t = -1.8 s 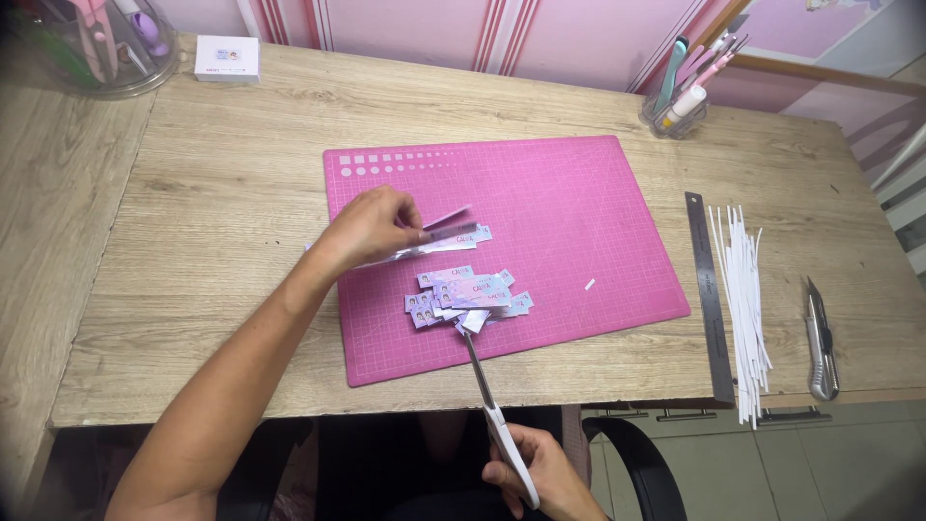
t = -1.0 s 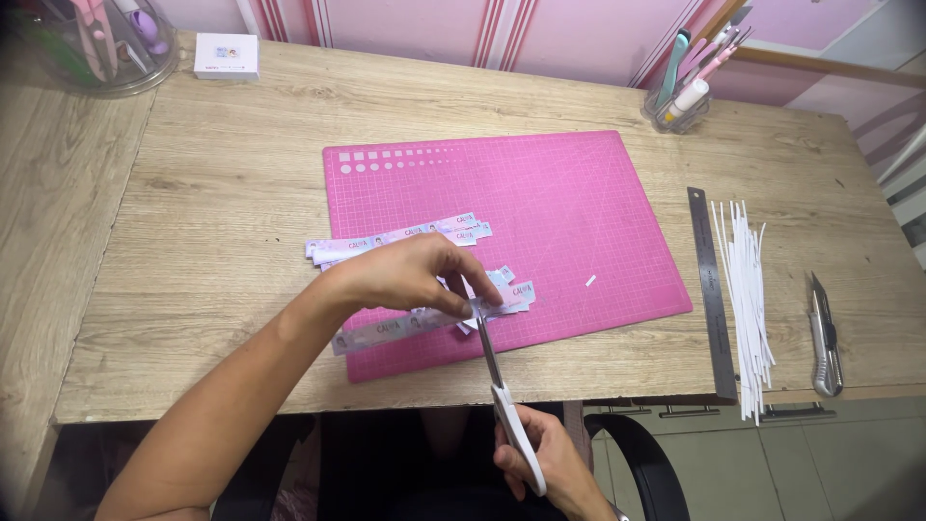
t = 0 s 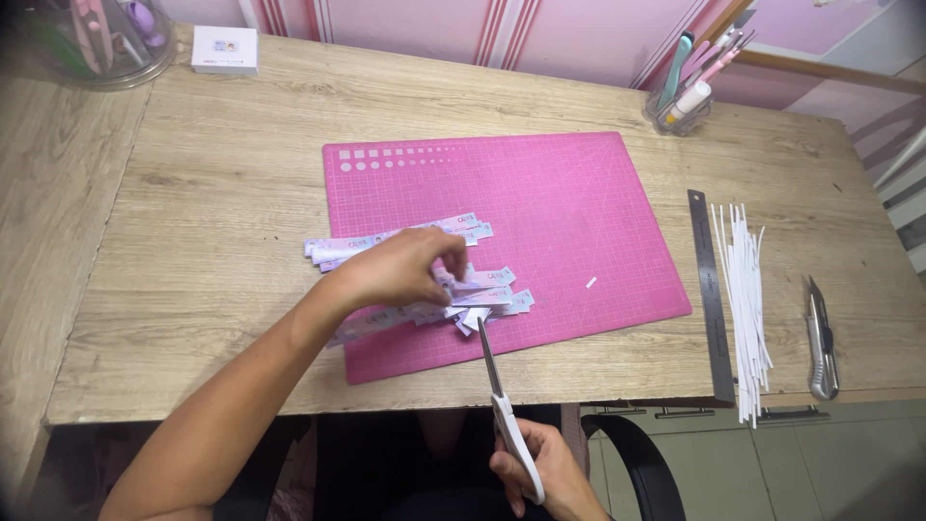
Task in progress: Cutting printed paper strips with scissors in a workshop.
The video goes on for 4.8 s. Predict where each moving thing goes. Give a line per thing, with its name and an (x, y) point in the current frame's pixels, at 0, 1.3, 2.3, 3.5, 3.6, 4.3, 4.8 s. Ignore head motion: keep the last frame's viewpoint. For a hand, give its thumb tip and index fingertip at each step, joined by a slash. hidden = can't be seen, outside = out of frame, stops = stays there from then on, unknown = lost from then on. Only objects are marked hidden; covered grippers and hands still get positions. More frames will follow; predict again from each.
printed paper strip: (396, 316) (466, 330) (422, 300) hidden hidden hidden hidden
printed paper strip: (388, 236) (388, 236) hidden (445, 296) (446, 312) (429, 313) (427, 315)
left hand: (444, 298)/(460, 285) (457, 330)/(505, 329) (434, 288)/(458, 274) (474, 300)/(502, 285) (476, 313)/(505, 297) (471, 320)/(493, 299) (464, 305)/(481, 279)

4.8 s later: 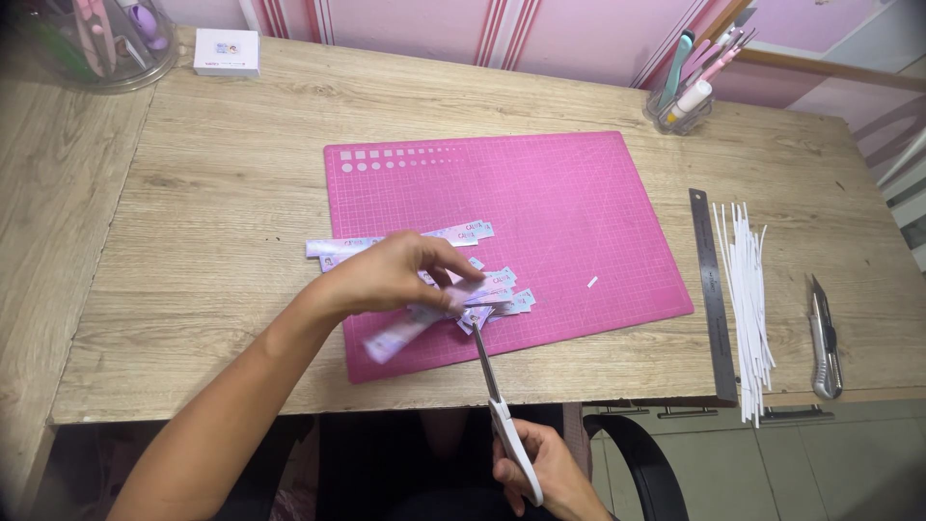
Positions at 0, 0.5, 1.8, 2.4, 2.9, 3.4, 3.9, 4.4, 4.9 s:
printed paper strip: (424, 318) (465, 316) (444, 296) hidden hidden hidden hidden hidden hidden
printed paper strip: (385, 240) (385, 240) (385, 240) (399, 249) (433, 296) (440, 330) (437, 333) (390, 318) (438, 324)
left hand: (462, 307)/(479, 281) (459, 332)/(492, 312) (466, 294)/(466, 264) (429, 257)/(418, 239) (463, 292)/(489, 280) (476, 324)/(504, 307) (471, 324)/(500, 309) (442, 292)/(451, 274) (468, 313)/(499, 273)
right hand: (492, 469)/(501, 465) (495, 470)/(505, 461) (492, 470)/(510, 468) (487, 474)/(508, 470) (500, 466)/(508, 458) (490, 449)/(508, 449) (483, 448)/(509, 451) (483, 461)/(507, 465) (495, 472)/(498, 461)

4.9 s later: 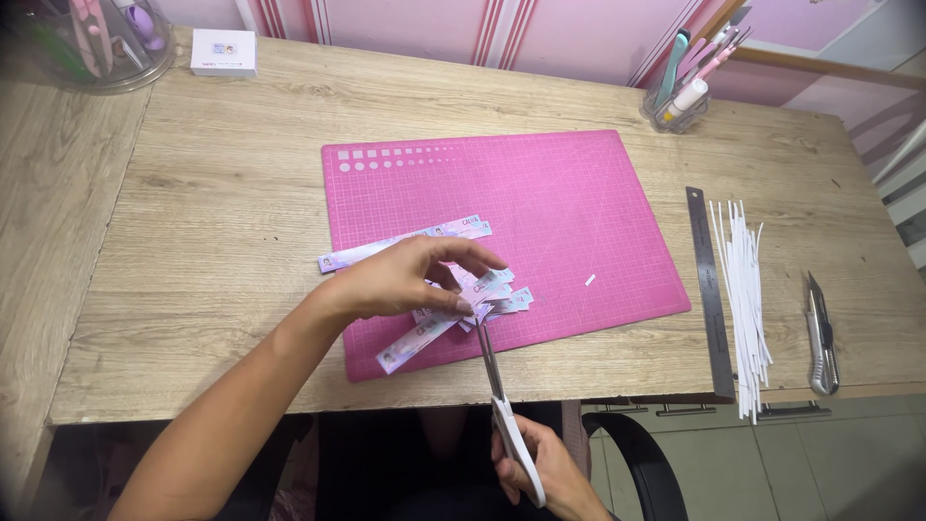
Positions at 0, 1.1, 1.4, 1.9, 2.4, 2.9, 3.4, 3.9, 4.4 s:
printed paper strip: (438, 321) (466, 327) (467, 327) (451, 295) hidden hidden hidden hidden hidden
printed paper strip: (399, 242) (399, 242) (399, 242) (399, 242) (416, 242) (435, 272) (435, 323) (436, 334) (383, 315)
left hand: (468, 311)/(498, 271) (458, 333)/(503, 318) (461, 333)/(505, 320) (476, 275)/(482, 252) (424, 253)/(425, 228) (449, 266)/(447, 249) (463, 318)/(501, 307) (462, 326)/(502, 321) (437, 301)/(444, 287)
right hand: (494, 470)/(498, 459) (483, 456)/(503, 456) (477, 456)/(505, 457) (481, 464)/(507, 462) (481, 464)/(507, 462) (499, 464)/(506, 459) (494, 459)/(507, 454) (486, 453)/(506, 453) (488, 460)/(507, 463)

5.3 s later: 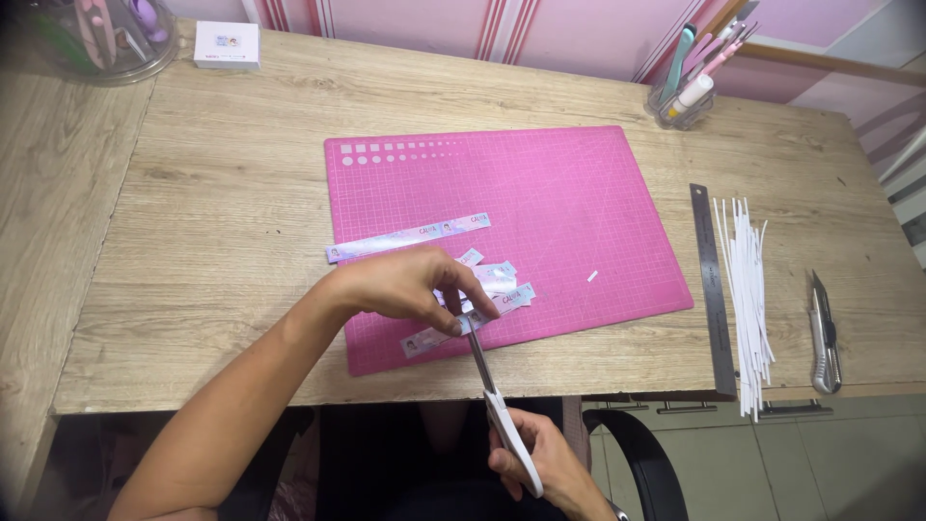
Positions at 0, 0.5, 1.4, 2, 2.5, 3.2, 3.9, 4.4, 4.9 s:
printed paper strip: (464, 321) (464, 324) (424, 309) hidden hidden hidden hidden hidden hidden
printed paper strip: (408, 237) (408, 237) (408, 237) (418, 237) (413, 237) (436, 272) (440, 336) (421, 328) (403, 307)
left hand: (455, 333)/(493, 319) (454, 335)/(493, 323) (441, 309)/(461, 291) (426, 249)/(430, 226) (407, 239)/(425, 221) (454, 259)/(473, 246) (471, 321)/(504, 318) (459, 316)/(492, 306) (453, 278)/(466, 269)

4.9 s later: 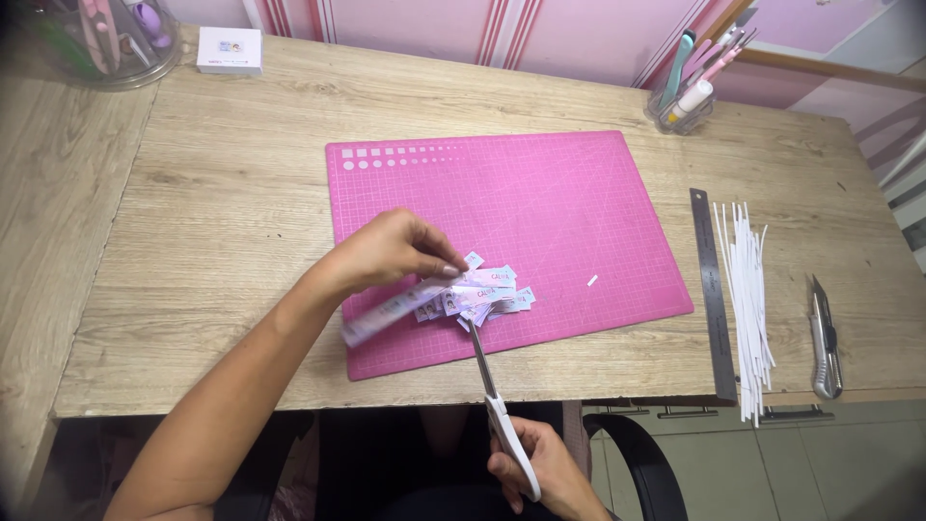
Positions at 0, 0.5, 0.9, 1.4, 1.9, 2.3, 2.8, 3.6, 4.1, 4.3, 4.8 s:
white-handled scissors: (495, 407) (500, 406) (499, 403) (496, 400) (496, 400) (493, 401) (501, 412) (553, 405) (662, 278) (654, 277) (651, 275)
stack of cut printed labels: (470, 295) (470, 295) (470, 295) (470, 295) (470, 295) (470, 295) (470, 295) (487, 291) (496, 296) (494, 301) (496, 307)
printed paper strip: (405, 302) (450, 313) (463, 321) (465, 326) (466, 328) (450, 328) (435, 306) hidden hidden hidden hidden
left hand: (454, 279)/(466, 270) (466, 308)/(498, 231) (455, 323)/(500, 309) (452, 327)/(508, 320) (454, 326)/(507, 319) (451, 320)/(499, 312) (450, 303)/(475, 271) (510, 304)/(468, 244) (482, 334)/(480, 264) (476, 333)/(476, 281) (470, 327)/(480, 294)
right hand: (486, 463)/(504, 465) (495, 469)/(500, 460) (494, 466)/(502, 460) (483, 459)/(503, 457) (483, 457)/(502, 456) (479, 458)/(501, 458) (487, 467)/(510, 466) (526, 456)/(538, 455) (667, 320)/(682, 305) (659, 318)/(666, 292) (515, 338)/(524, 273)

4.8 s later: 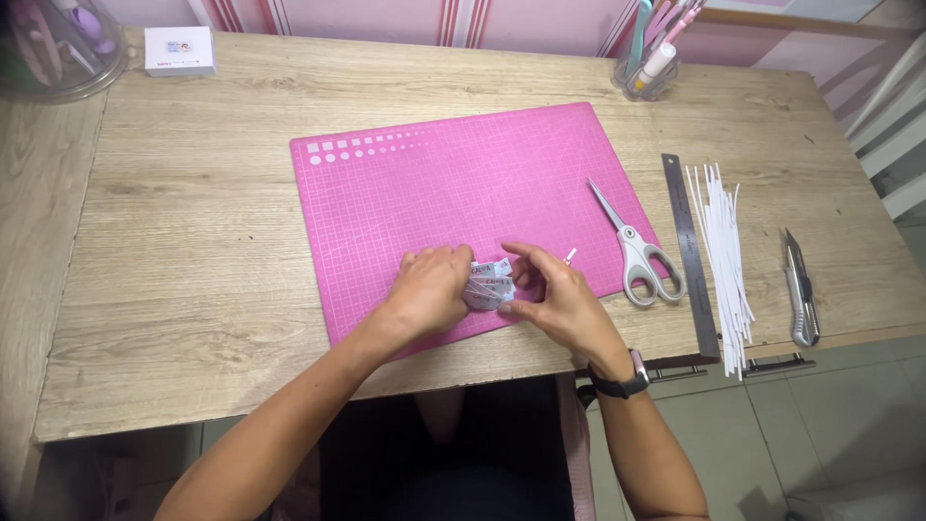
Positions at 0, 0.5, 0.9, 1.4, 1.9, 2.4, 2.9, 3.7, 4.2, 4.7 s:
stack of cut printed labels: (472, 284) (472, 287) (448, 276) (432, 279) (434, 277) (438, 279) (460, 280) (452, 277) (446, 278) (436, 277)
left hand: (455, 307)/(462, 273) (445, 304)/(469, 276) (428, 284)/(447, 262) (424, 295)/(428, 263) (434, 305)/(442, 226) (436, 305)/(439, 219) (451, 311)/(456, 229) (444, 307)/(450, 230) (440, 304)/(444, 246) (446, 304)/(439, 226)
right hand: (500, 314)/(505, 249) (494, 313)/(500, 250) (473, 305)/(463, 249) (464, 293)/(445, 255) (455, 295)/(444, 248) (424, 373)/(438, 258) (552, 280)/(525, 229) (461, 304)/(472, 228) (461, 304)/(449, 258) (431, 380)/(442, 256)

